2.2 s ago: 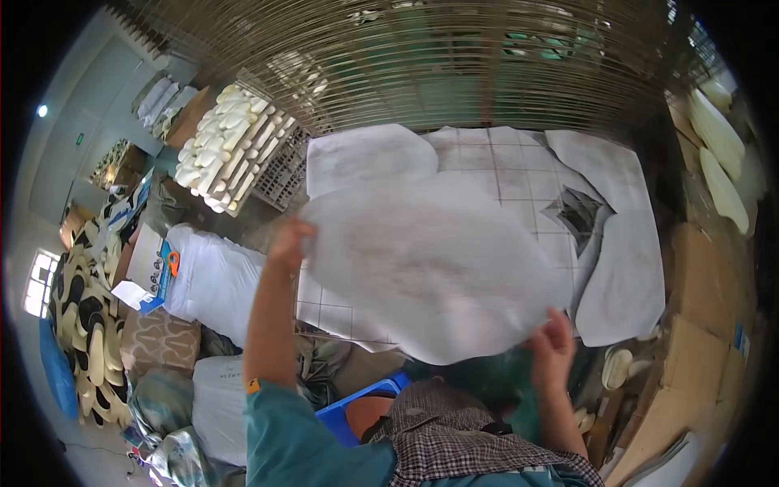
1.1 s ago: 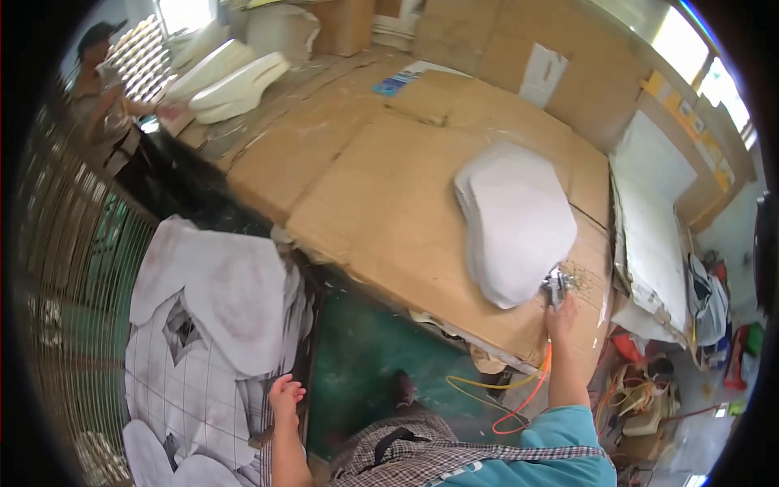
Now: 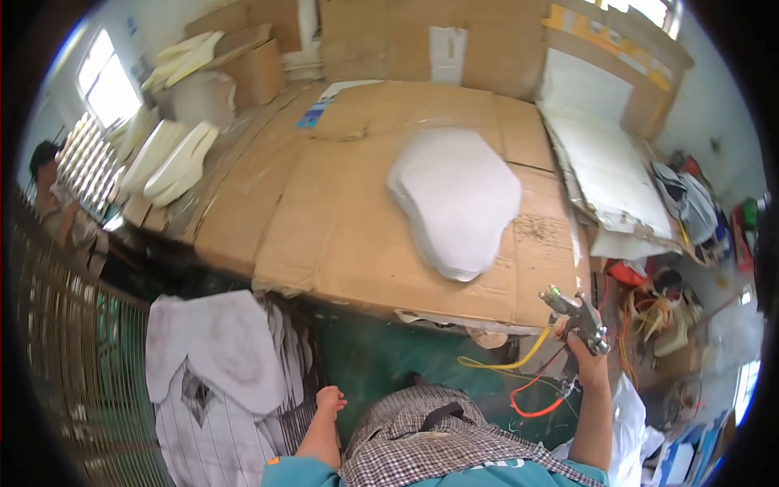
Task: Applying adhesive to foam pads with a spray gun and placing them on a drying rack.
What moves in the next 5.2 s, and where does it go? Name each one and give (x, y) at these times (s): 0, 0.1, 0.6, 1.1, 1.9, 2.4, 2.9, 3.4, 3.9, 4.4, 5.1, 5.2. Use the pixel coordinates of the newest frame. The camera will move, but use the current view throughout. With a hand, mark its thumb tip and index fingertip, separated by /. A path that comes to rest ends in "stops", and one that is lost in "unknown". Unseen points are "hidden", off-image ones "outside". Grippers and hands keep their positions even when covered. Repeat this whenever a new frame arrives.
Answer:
metal spray gun: (579, 319) (590, 334) (606, 328) (614, 325) (621, 301) (608, 320) (611, 314) (620, 310) (628, 322) (622, 352) (619, 331) (621, 329)
white foam pad: (456, 198) (456, 198) (456, 198) (456, 198) (462, 199) (460, 200) (464, 198) (458, 213) (349, 283) (343, 298) (328, 311) (330, 312)
left hand: (338, 394)/(339, 388) (341, 392)/(343, 388) (357, 372)/(358, 368) (371, 361)/(371, 356) (435, 254)/(427, 246) (434, 253)/(431, 254) (448, 254)/(440, 251) (403, 221)/(404, 203) (320, 239)/(351, 213) (362, 227)/(391, 205) (385, 211)/(414, 193) (387, 211)/(416, 193)
right hand: (573, 337)/(573, 316) (579, 350)/(590, 318) (596, 344)/(600, 311) (605, 338)/(609, 308) (610, 312)/(616, 288) (602, 332)/(604, 300) (604, 325)/(608, 297) (616, 324)/(616, 301) (618, 334)/(621, 315) (614, 364)/(620, 337) (613, 340)/(614, 327) (612, 340)/(614, 325)

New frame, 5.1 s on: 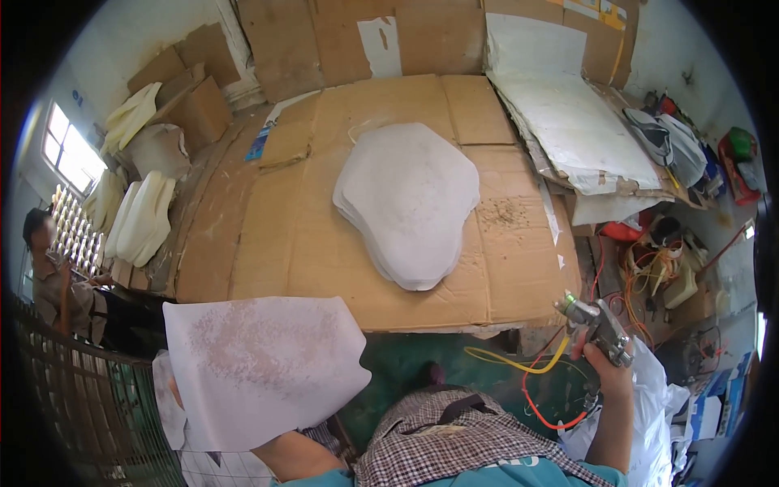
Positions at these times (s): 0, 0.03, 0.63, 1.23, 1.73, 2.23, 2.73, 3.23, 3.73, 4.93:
metal spray gun: (599, 326) (601, 323) (597, 342) (599, 296) (492, 237) (470, 238) stops
white foam pad: (263, 365) (264, 366) (266, 363) (261, 354) (247, 353) (236, 417) (195, 480) (208, 478) stops
white foam pad: (409, 202) (409, 202) (409, 202) (409, 202) (409, 202) (409, 202) (409, 202) (409, 202) (405, 193) (389, 242)
left hand: (277, 265)/(305, 236) (280, 264)/(307, 235) (298, 242)/(327, 218) (311, 219)/(337, 198) (188, 340)/(194, 312) (161, 456)/(155, 447) outside (232, 463)/(234, 461) (326, 318)/(326, 312) (360, 310)/(359, 306)
right hand: (591, 341)/(592, 323) (590, 341)/(592, 320) (591, 359)/(594, 326) (589, 317)/(589, 288) (473, 238)/(477, 218) (273, 334)/(267, 317) (197, 442)/(188, 426) (249, 362)/(244, 355) (410, 275)/(409, 266) (452, 194)/(457, 192)

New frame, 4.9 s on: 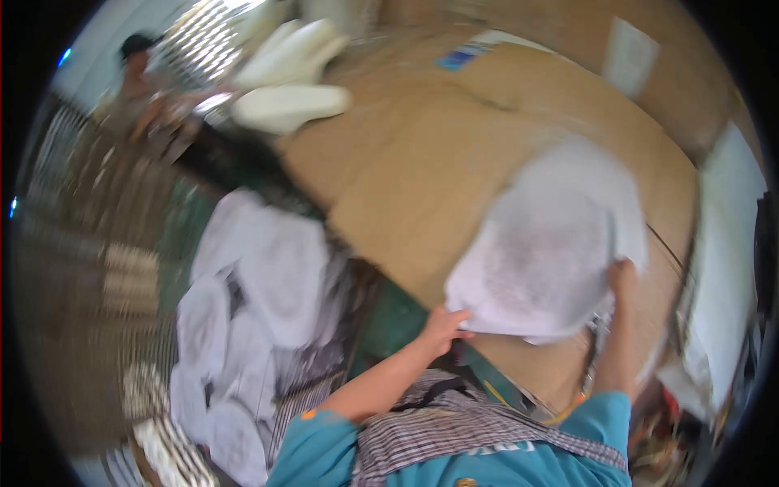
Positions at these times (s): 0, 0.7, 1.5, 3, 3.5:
white foam pad: (536, 262) (218, 341) (263, 356) (263, 338) (263, 338)
left hand: (468, 312)/(468, 304) (212, 395)/(209, 388) (258, 431)/(263, 430) (290, 442)/(290, 434) (286, 432)/(287, 422)
right hand: (613, 264)/(617, 265) (259, 303)/(254, 300) (304, 334)/(311, 329) (347, 228)/(354, 235) (298, 288)/(295, 281)

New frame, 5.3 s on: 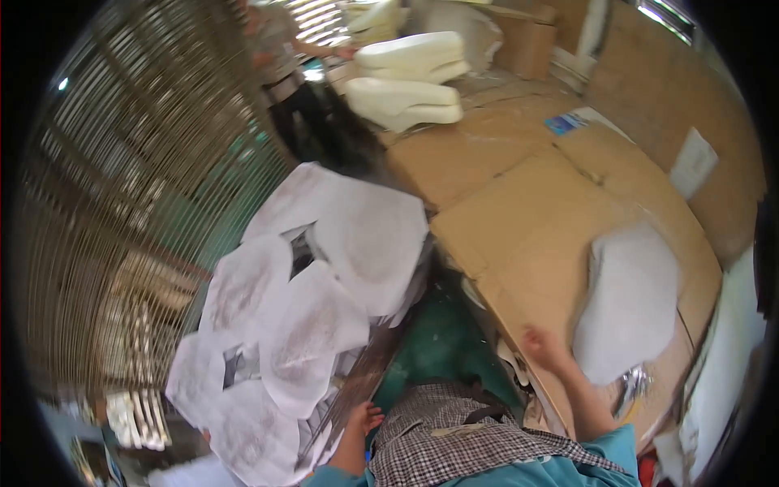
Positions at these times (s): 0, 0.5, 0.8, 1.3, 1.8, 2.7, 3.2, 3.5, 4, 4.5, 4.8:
metal spray gun: (632, 386) (633, 377) (652, 393) (667, 463) outside outside outside outside (655, 486) outside outside
white foam pad: (629, 302) (629, 302) (629, 302) (629, 302) (629, 302) (629, 302) (623, 304) (627, 305) (625, 304) (599, 290) (580, 281)
left hand: (364, 402)/(371, 405) (499, 331)/(499, 322) (584, 364)/(593, 342) (576, 366)/(580, 349) (496, 336)/(494, 330) (557, 338)/(557, 328) (571, 337)/(568, 323) (575, 335)/(567, 334) (577, 333)/(573, 328) (577, 253)/(579, 233) (525, 286)/(526, 254)
right hand: (524, 348)/(522, 334) (608, 398)/(630, 387) (629, 405)/(646, 392) (646, 471)/(662, 453) outside/(647, 486) outside outside/(654, 483) outside/(637, 485) outside/(653, 477) outside/(645, 486) outside/(650, 485)

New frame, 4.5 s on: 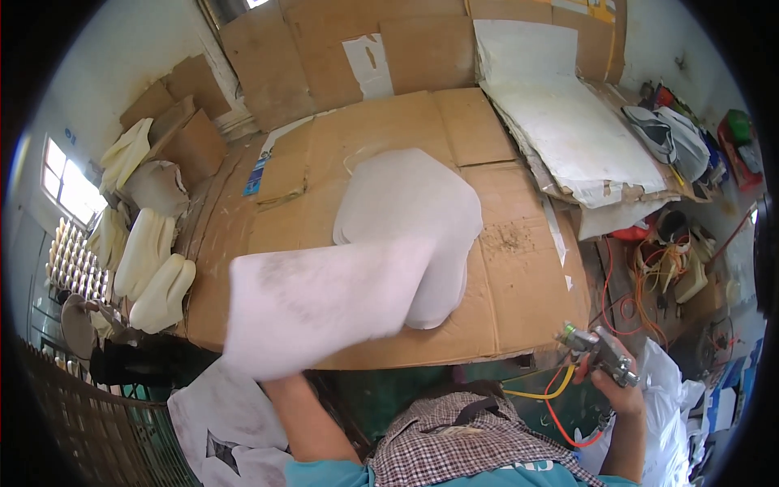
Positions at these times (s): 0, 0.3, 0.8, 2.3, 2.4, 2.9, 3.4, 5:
metal spray gun: (600, 353) (606, 334) (614, 365) (618, 357) (620, 369) (607, 365) (593, 301) (495, 273)
white foam pad: (319, 302) (274, 337) (242, 381) (263, 387) (262, 384) (255, 387) (247, 376) outside
left hand: (266, 313)/(265, 291) (258, 375)/(247, 351) (225, 371)/(203, 352) (231, 373)/(204, 360) (233, 372)/(205, 358) (216, 379)/(200, 359) (204, 371)/(204, 349) unknown
right hand: (596, 372)/(596, 332) (594, 360)/(600, 325) (598, 393)/(609, 351) (602, 386)/(614, 346) (604, 395)/(616, 356) (588, 394)/(599, 356) (581, 318)/(581, 301) outside/(184, 472)

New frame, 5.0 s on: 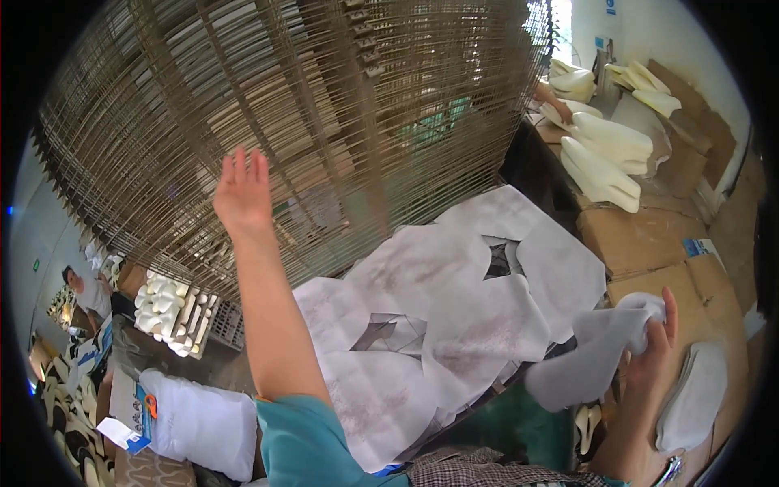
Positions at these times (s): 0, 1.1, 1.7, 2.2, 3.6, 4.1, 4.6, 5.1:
white foam pad: (596, 351) (621, 367) (421, 309) (291, 333) (309, 329) stops
white foam pad: (694, 396) (694, 396) (694, 396) (694, 396) (697, 403) (643, 417) (572, 379) (344, 410)
wire grid rack shelf: (335, 152) (430, 323) stops
left hand: (226, 166)/(233, 156) (547, 408)/(568, 406) (324, 327)/(326, 323) (234, 383)/(234, 383) (650, 432)/(647, 432) (623, 420)/(625, 410) (524, 363)/(528, 348) (260, 417)/(261, 412)
right hand: (652, 323)/(665, 289) (668, 331)/(676, 297) (483, 256)/(487, 234) (349, 367)/(349, 352) (657, 430)/(656, 430) (684, 438)/(688, 439) (655, 378)/(656, 376) (432, 432)/(434, 432)

